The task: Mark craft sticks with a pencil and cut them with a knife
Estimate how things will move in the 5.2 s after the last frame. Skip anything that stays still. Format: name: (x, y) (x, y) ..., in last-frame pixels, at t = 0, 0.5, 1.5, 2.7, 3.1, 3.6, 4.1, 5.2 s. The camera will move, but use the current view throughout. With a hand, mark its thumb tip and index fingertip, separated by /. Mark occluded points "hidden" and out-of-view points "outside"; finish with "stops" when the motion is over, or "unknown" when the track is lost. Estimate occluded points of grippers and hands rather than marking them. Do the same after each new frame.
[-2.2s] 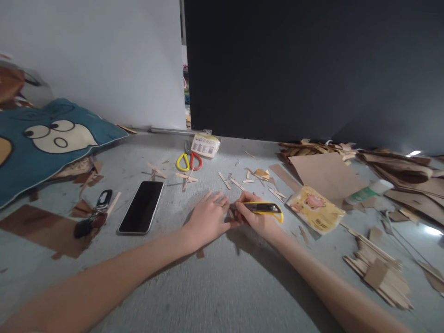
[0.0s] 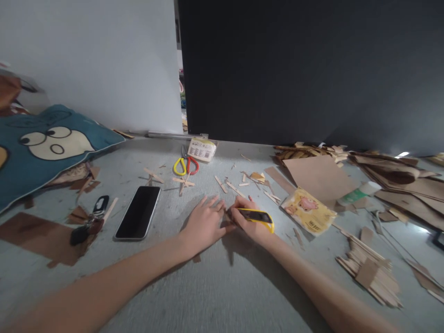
yellow and black utility knife: (254, 216) (262, 202) (257, 213) (255, 197) (253, 224) (254, 224) (262, 216) (244, 231)
left hand: (233, 224)/(228, 211) (233, 226)/(227, 207) (232, 227)/(229, 208) (229, 225)/(226, 204) (224, 225)/(221, 198) (225, 226)/(220, 197) (229, 227)/(225, 208) (227, 224)/(228, 211)
right hand: (231, 210)/(237, 217) (233, 202)/(239, 207) (230, 206)/(234, 215) (229, 198)/(232, 206) (230, 210)/(220, 207) (232, 211)/(221, 208) (236, 203)/(229, 203) (227, 216)/(229, 220)

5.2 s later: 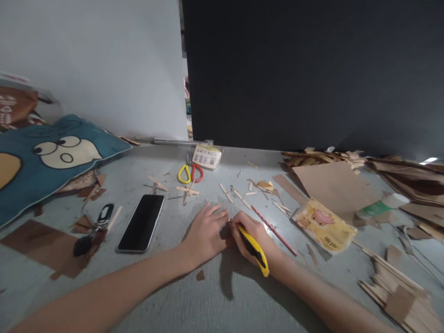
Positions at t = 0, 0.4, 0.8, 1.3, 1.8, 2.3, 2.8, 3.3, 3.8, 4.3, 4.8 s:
yellow and black utility knife: (253, 246) (255, 247) (258, 245) (259, 247) (260, 248) (260, 247) (260, 239) (270, 243) (260, 240) (268, 227) (262, 238)
right hand: (234, 228)/(236, 233) (235, 228)/(238, 234) (238, 226)/(239, 232) (240, 227)/(238, 234) (239, 226)/(239, 234) (238, 226)/(238, 234) (235, 221)/(238, 229) (243, 217)/(244, 225) (236, 221)/(238, 230) (239, 215)/(242, 226) (237, 219)/(240, 230)

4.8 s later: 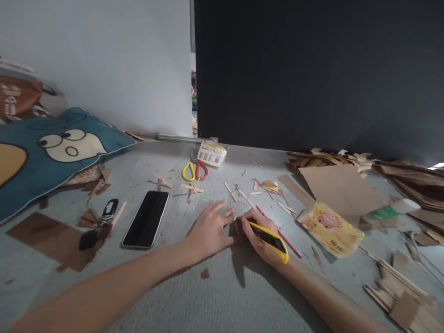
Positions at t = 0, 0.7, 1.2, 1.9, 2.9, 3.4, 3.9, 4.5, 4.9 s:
yellow and black utility knife: (267, 238) (264, 235) (266, 239) (266, 242) (265, 233) (269, 213) (273, 219) (287, 226) (279, 236)
short wooden craft stick: (235, 227) (234, 225) (235, 226) (235, 226) (235, 225) (235, 224) (236, 225) (240, 230) (236, 217)
left hand: (241, 239)/(239, 217) (239, 238)/(239, 218) (239, 237)/(239, 217) (241, 236)/(239, 218) (241, 236)/(241, 218) (241, 238)/(240, 218) (241, 238)/(240, 219) (232, 220)/(231, 224) (217, 221)/(223, 225)
right hand: (242, 218)/(244, 229) (240, 218)/(243, 227) (242, 218)/(245, 228) (243, 221)/(246, 230) (240, 218)/(245, 227) (243, 212)/(245, 218) (245, 211)/(247, 218) (259, 204)/(258, 213) (254, 211)/(250, 210)

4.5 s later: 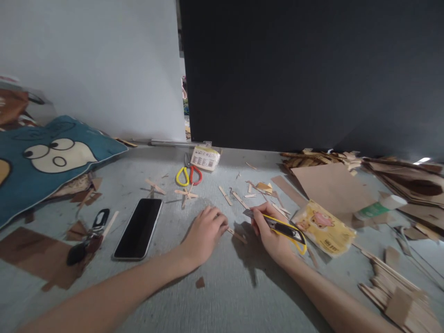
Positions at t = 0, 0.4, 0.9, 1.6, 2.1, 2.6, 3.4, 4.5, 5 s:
yellow and black utility knife: (282, 228) (273, 240) (258, 255) (254, 256) (264, 250) (272, 240) (261, 251) (264, 253) (270, 240)
short wooden craft stick: (236, 235) (231, 221) (228, 208) (229, 210) (230, 211) (229, 209) (227, 209) (232, 218) (228, 221)
left hand: (227, 225)/(226, 229) (212, 227)/(218, 230) (227, 221)/(226, 232) (226, 224)/(227, 233) (226, 224)/(226, 234) (229, 220)/(227, 233) (227, 222)/(230, 218) (226, 223)/(228, 233) (226, 225)/(226, 228)
right hand: (253, 208)/(253, 217) (248, 215)/(245, 214) (237, 236)/(234, 224) (236, 234)/(230, 227) (240, 228)/(236, 224) (247, 220)/(239, 218) (238, 230)/(232, 222) (242, 228)/(235, 225) (248, 219)/(242, 217)

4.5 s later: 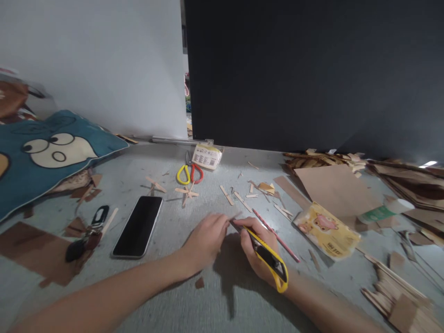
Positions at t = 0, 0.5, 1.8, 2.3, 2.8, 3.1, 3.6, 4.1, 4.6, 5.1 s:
yellow and black utility knife: (266, 254) (272, 241) (271, 239) (263, 241) (259, 242) (260, 242) (255, 246) (252, 256) (260, 255) (257, 254)
short wooden craft stick: (233, 218) (229, 221) (223, 217) (225, 223) (226, 224) stops
left hand: (226, 223)/(228, 233) (227, 225)/(227, 227) (216, 219)/(226, 211) (224, 229)/(231, 221) (229, 233)/(230, 221) (227, 233)/(229, 220) (227, 233)/(231, 219) (229, 234)/(232, 217) stops
right hand: (243, 229)/(236, 225) (250, 220)/(243, 217) (248, 218)/(249, 217) (242, 222)/(238, 221) (238, 227)/(232, 228) (238, 226)/(233, 228) (236, 229)/(233, 233) (237, 238)/(233, 239) (242, 233)/(236, 235) (240, 232)/(235, 235)

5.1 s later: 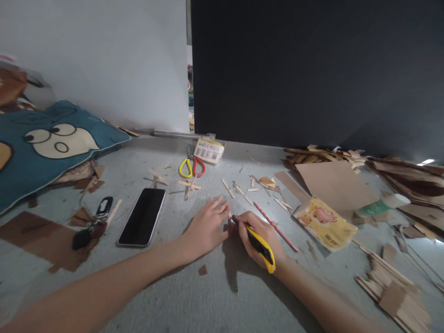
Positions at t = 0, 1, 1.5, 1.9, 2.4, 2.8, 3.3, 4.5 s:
yellow and black utility knife: (258, 243) (255, 238) (264, 232) (262, 234) (261, 235) (259, 238) (258, 236) (265, 209)
right hand: (241, 223)/(237, 226) (236, 219)/(239, 226) (243, 214)/(242, 223) (241, 216)/(242, 226) (241, 215)/(242, 225) (241, 218)/(242, 227) (238, 218)/(241, 226) (245, 203)/(245, 209)

